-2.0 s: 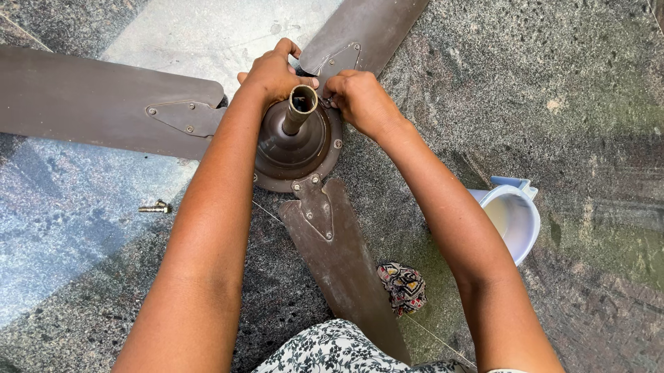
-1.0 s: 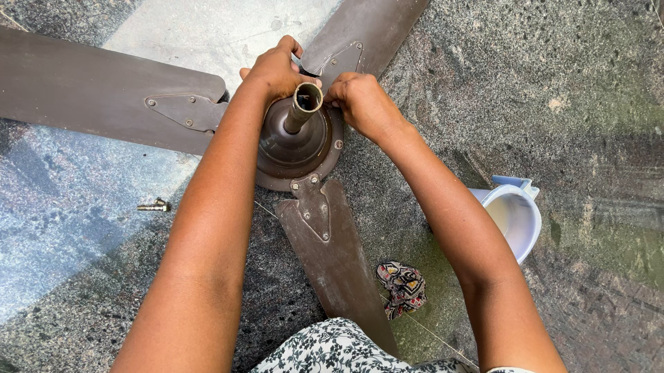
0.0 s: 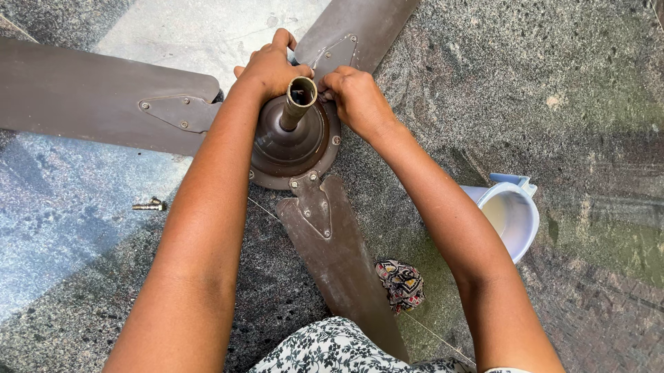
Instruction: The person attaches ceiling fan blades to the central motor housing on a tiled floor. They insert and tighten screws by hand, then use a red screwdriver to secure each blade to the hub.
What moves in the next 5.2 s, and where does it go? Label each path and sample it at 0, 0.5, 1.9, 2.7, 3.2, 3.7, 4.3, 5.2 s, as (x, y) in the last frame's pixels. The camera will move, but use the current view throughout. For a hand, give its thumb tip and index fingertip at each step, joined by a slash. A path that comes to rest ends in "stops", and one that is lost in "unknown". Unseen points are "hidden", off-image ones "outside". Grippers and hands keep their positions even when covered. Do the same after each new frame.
small silver screw: (156, 200) (156, 200) (156, 200) (172, 195) (181, 192) (211, 192) (292, 180) (340, 82)
left hand: (308, 77)/(292, 48) (313, 84)/(293, 53) (312, 84)/(292, 52) (132, 165)/(139, 161) (165, 196)/(161, 186) (202, 197)/(203, 195) (289, 163)/(294, 158) (242, 100)/(242, 101)
right hand: (331, 92)/(321, 85) (332, 97)/(325, 92) (332, 97)/(333, 92) (279, 170)/(309, 174) (202, 179)/(191, 179) (228, 185)/(227, 172) (303, 173)/(299, 166) (341, 82)/(342, 78)

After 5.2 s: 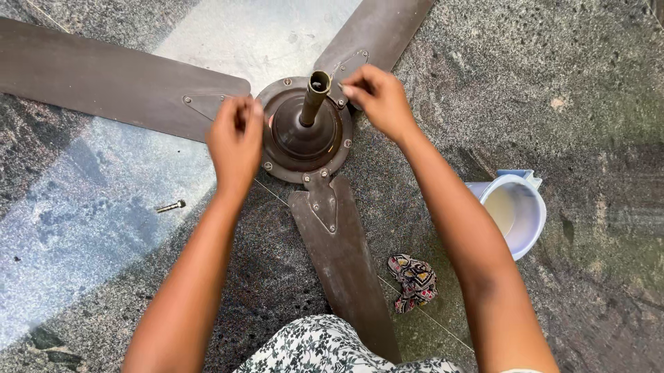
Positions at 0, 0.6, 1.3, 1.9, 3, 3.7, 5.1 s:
brown three-blade ceiling fan: (304, 130) (299, 134) (298, 135) (299, 134) (297, 133) (295, 132) (314, 189)
long silver bolt: (170, 206) (170, 206) (170, 206) (170, 206) (170, 206) (170, 206) (401, 111)
small silver screw: (341, 86) (320, 83) (315, 81) hidden hidden hidden hidden
left hand: (257, 107)/(257, 109) (315, 93)/(312, 77) (313, 90)/(304, 63) (310, 87)/(304, 60) (311, 86)/(303, 59) (297, 80)/(294, 60) (350, 152)/(315, 98)
right hand: (345, 90)/(346, 87) (329, 88)/(327, 85) (322, 84)/(323, 80) (322, 81)/(324, 78) (315, 83)/(322, 80) (315, 80)/(315, 79) (421, 144)/(433, 125)

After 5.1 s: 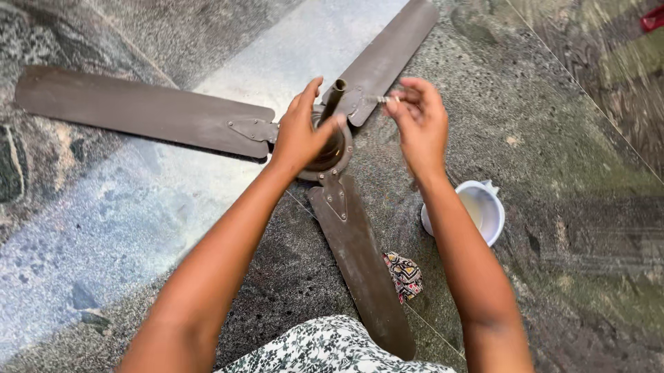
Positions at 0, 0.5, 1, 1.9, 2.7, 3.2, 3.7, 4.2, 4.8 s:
long silver bolt: (380, 99) (367, 91) (353, 94) (350, 96) (351, 96) (349, 96) (347, 94) (349, 94) (341, 89)
left hand: (344, 115)/(320, 77) (335, 113)/(328, 107) (335, 112)/(328, 107) (338, 114)/(327, 106) (337, 113)/(329, 104) (337, 113)/(329, 104) (343, 115)/(337, 97) (338, 112)/(333, 103) (332, 105)/(328, 91)
right hand: (391, 104)/(397, 91) (382, 85)/(383, 81) (367, 88)/(366, 83) (360, 101)/(361, 96) (361, 94)/(360, 89) (361, 92)/(360, 92) (358, 98)/(355, 91) (359, 95)/(361, 88) (354, 83)/(357, 90)

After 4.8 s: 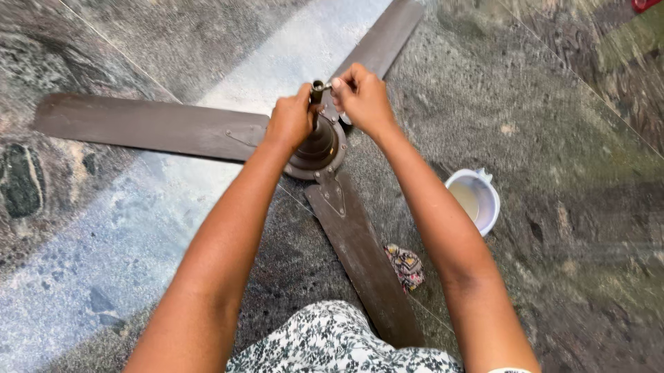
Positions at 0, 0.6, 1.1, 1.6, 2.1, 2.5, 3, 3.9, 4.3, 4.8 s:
brown three-blade ceiling fan: (312, 144) (297, 122) (301, 120) (293, 96) (299, 90) (299, 90) (299, 90) (299, 90) (299, 90) (297, 76)
red screwdriver: hidden hidden hidden (391, 296) (389, 290) (343, 181) (394, 89) (363, 82) (357, 84) (357, 87)
left hand: (319, 101)/(313, 88) (305, 183)/(304, 181) (287, 149)/(284, 143) (290, 120)/(295, 126) (379, 276)/(376, 275) (336, 184)/(341, 172) (326, 110)/(283, 80) (331, 116)/(277, 78) stops
right hand: (335, 76)/(338, 84) (382, 208)/(384, 202) (368, 207)/(373, 215) (381, 159)/(384, 161) (390, 167)/(389, 164) (346, 194)/(342, 183) (388, 85)/(403, 74) (358, 80)/(368, 73) (356, 84)/(364, 78) (355, 87)/(362, 81)

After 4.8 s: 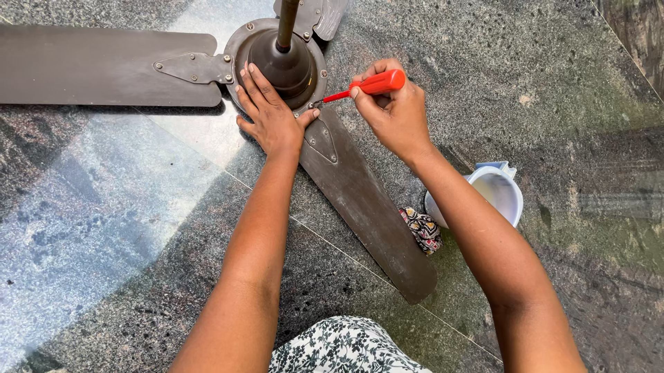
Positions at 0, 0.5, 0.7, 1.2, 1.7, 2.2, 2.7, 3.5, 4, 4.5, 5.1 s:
red screwdriver: (360, 89) (360, 88) (361, 87) (357, 85) (350, 82) (346, 90) (345, 83) (366, 73) (366, 91) (357, 95) (387, 92)
left hand: (320, 113)/(249, 67) (321, 113)/(249, 67) (321, 113)/(250, 67) (324, 113)/(252, 67) (324, 114)/(254, 67) (329, 126)/(266, 61) (325, 128)/(266, 61) (325, 127)/(267, 57) (325, 128)/(267, 57) (330, 126)/(272, 60) (333, 128)/(275, 62)
right hand: (358, 89)/(368, 82) (356, 89)/(367, 79) (357, 88)/(366, 78) (354, 95)/(393, 43) (342, 76)/(368, 57) (351, 91)/(365, 71) (331, 64)/(364, 59) (376, 66)/(378, 49) (376, 100)/(368, 83) (360, 113)/(369, 88) (378, 77)/(397, 78)

